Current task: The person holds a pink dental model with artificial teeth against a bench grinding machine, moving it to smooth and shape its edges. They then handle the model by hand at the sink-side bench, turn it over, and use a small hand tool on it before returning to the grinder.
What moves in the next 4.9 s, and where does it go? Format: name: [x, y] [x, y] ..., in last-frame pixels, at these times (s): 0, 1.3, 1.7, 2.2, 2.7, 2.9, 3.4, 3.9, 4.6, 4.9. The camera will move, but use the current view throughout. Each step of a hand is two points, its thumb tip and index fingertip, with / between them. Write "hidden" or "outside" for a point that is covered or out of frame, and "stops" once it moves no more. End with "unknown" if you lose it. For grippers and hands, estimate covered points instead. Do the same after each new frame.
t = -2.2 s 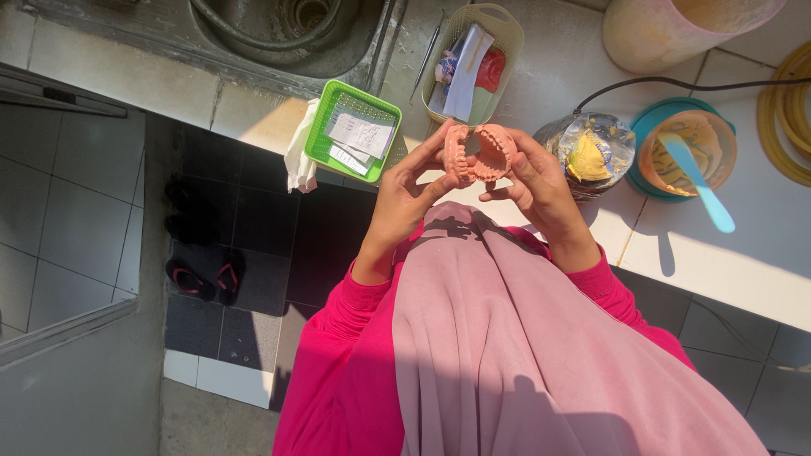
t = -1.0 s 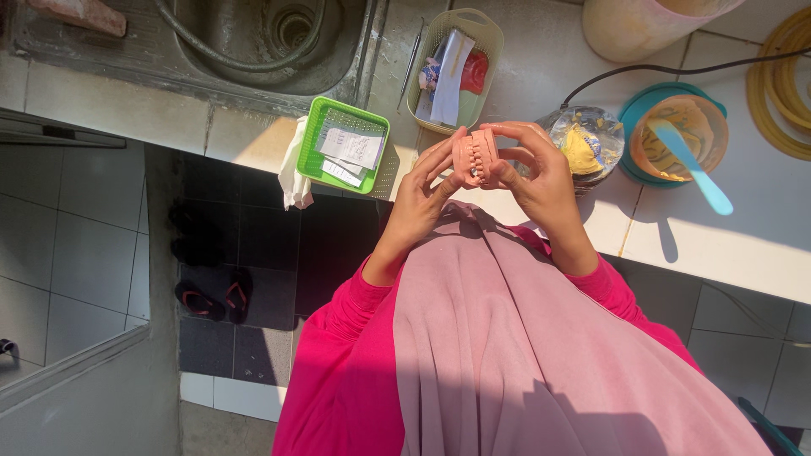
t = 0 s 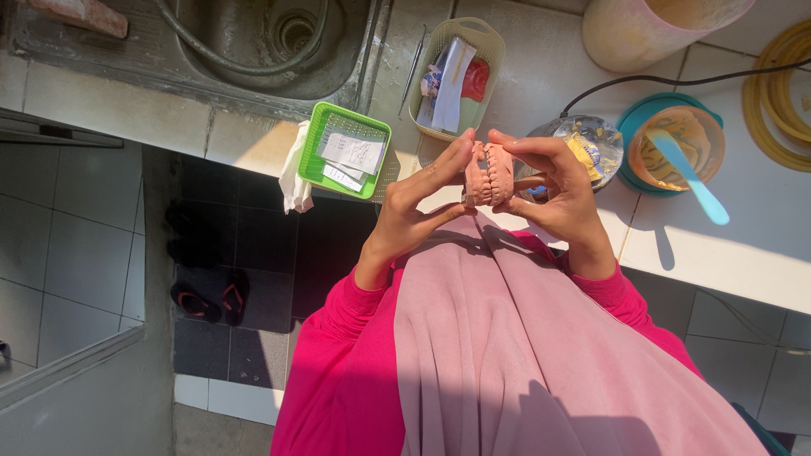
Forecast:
pink upper dental model: [499, 174] [494, 174] [495, 173] [504, 167] [503, 162] [505, 158] [508, 149] [503, 142] [490, 159] [484, 170]
pink lower dental model: [476, 176] [470, 180] [471, 180] [453, 187] [441, 178] [441, 165] [438, 166] [440, 170] [435, 169] [431, 167]
left hand: [473, 212]/[471, 142] [475, 212]/[462, 152] [473, 210]/[469, 167] [460, 219]/[441, 154] [435, 218]/[435, 133] [428, 187]/[436, 123] [448, 170]/[447, 142] [440, 162]/[435, 148] [473, 191]/[467, 140] [451, 186]/[475, 134]
right hand: [497, 204]/[511, 146] [496, 203]/[501, 156] [493, 199]/[510, 144] [509, 200]/[514, 125] [537, 166]/[503, 114] [541, 160]/[505, 114] [522, 136]/[504, 110] [532, 141]/[517, 104] [529, 155]/[521, 126] [514, 185]/[528, 149]

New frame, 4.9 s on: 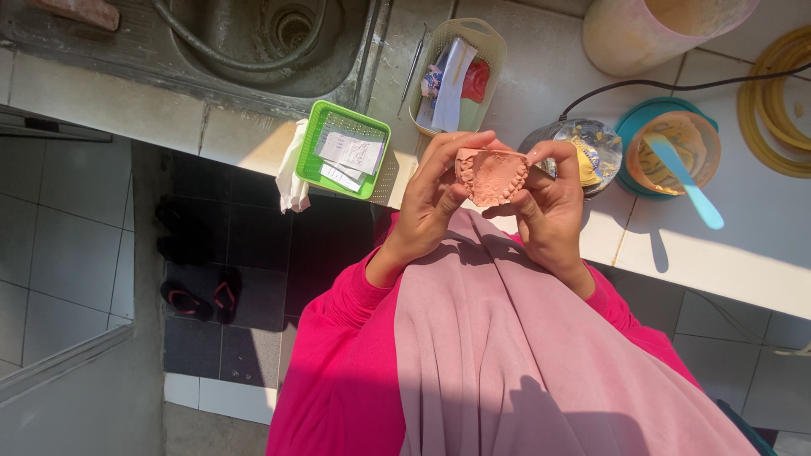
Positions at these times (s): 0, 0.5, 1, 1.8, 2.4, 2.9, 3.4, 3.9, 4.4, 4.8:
pink upper dental model: [492, 176] [496, 186] [496, 184] [493, 181] [483, 184] [466, 177] [471, 178] [462, 180] [457, 186] [420, 175]
left hand: [461, 192]/[483, 139] [461, 196]/[484, 134] [465, 196]/[491, 139] [455, 173]/[503, 147] [447, 158]/[494, 160] [449, 185]/[478, 152] [444, 164]/[487, 161] [471, 177]/[466, 167] [453, 183]/[464, 172] [414, 176]/[428, 157]
right hand: [522, 192]/[535, 155] [517, 210]/[544, 172] [520, 208]/[548, 169] [531, 197]/[539, 168] [514, 205]/[527, 169] [492, 205]/[503, 187] [488, 218]/[502, 202] [478, 202]/[484, 189] [476, 211]/[474, 199] [441, 198]/[443, 183]

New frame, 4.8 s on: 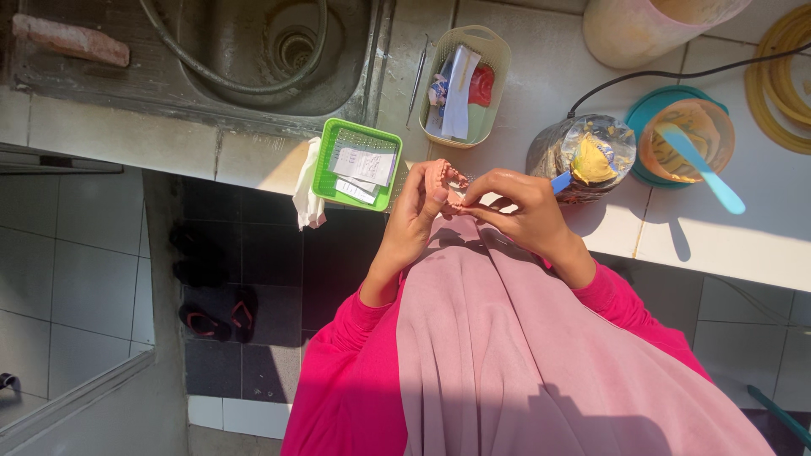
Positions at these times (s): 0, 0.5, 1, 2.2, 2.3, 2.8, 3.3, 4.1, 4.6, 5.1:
pink upper dental model: [445, 186] [340, 177] [209, 181] [399, 189] [410, 190] [442, 196] [441, 174] [443, 195] [428, 175] [370, 183]
thin metal carving tool: [417, 80] [417, 80] hidden [511, 257] [517, 255] [556, 240] [538, 222] [540, 226] [547, 201] [493, 180]
left hand: [440, 189]/[450, 168] [309, 187]/[337, 138] [179, 201]/[210, 135] [387, 199]/[398, 145] [414, 209]/[406, 144] [481, 216]/[441, 155] [478, 180]/[438, 143] [490, 201]/[440, 157] [434, 194]/[434, 144] [371, 206]/[367, 133]
right hand: [467, 207]/[468, 193] [366, 63]/[366, 46] [362, 62]/[372, 18] [461, 234]/[477, 220] [477, 238]/[495, 223] [505, 233]/[520, 220] [491, 196]/[510, 195] [496, 208]/[510, 200] [504, 211]/[533, 218] [469, 192]/[488, 167]

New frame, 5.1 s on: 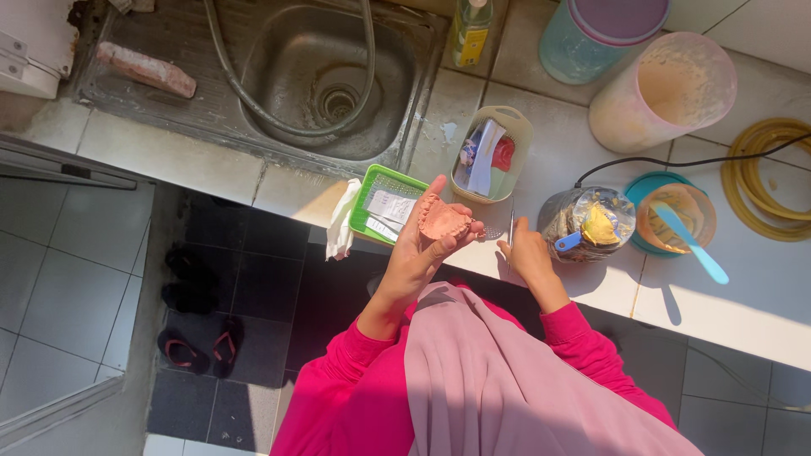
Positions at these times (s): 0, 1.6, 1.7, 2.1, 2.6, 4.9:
pink upper dental model: [445, 219] outside outside outside outside hidden
left hand: [450, 237]/[441, 179] outside outside outside outside outside

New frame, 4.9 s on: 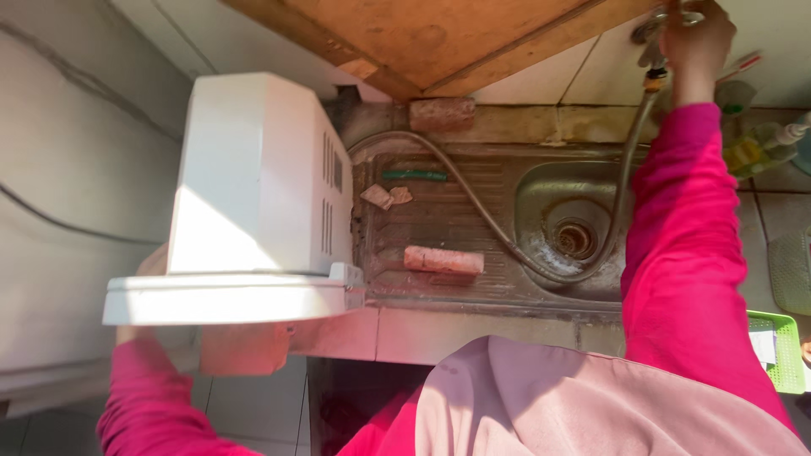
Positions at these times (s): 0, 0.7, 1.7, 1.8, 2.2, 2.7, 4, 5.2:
pink upper dental model: hidden outside outside outside [166, 398] [176, 356] [180, 331] [193, 324]
left hand: [189, 226]/[198, 218] [140, 286]/[168, 276] [43, 405]/[48, 388] [84, 442]/[91, 423] [157, 411]/[160, 380] [171, 373]/[159, 351] [187, 337]/[168, 327] [194, 329]/[173, 319]
right hand: outside/[653, 3] outside outside/[154, 455] outside/[162, 435] [164, 413]/[182, 375] [184, 362]/[194, 345] [192, 323]/[194, 325] [217, 323]/[208, 318]

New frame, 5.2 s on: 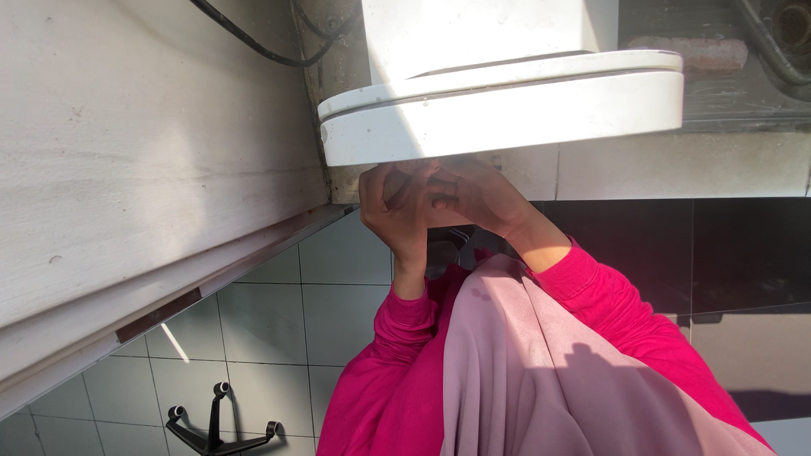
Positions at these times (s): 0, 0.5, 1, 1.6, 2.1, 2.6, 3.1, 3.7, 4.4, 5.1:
pink upper dental model: [419, 166] hidden hidden hidden hidden [447, 209] [461, 226] [443, 233] [424, 203] [424, 184]
left hand: [427, 172]/[401, 160] [430, 168]/[407, 167] [430, 165]/[405, 159] [429, 166]/[403, 153] [430, 167]/[402, 162] [446, 228]/[420, 202] [441, 213]/[434, 208] [428, 223]/[419, 214] [421, 214]/[409, 191] [415, 192]/[402, 173]
right hand: [452, 162]/[427, 157] [450, 162]/[431, 159] [453, 161]/[433, 158] [450, 164]/[431, 159] [453, 165]/[435, 164] [470, 221]/[457, 179] [472, 243]/[468, 197] [454, 247]/[447, 203] [441, 207]/[426, 181] [449, 161]/[427, 173]

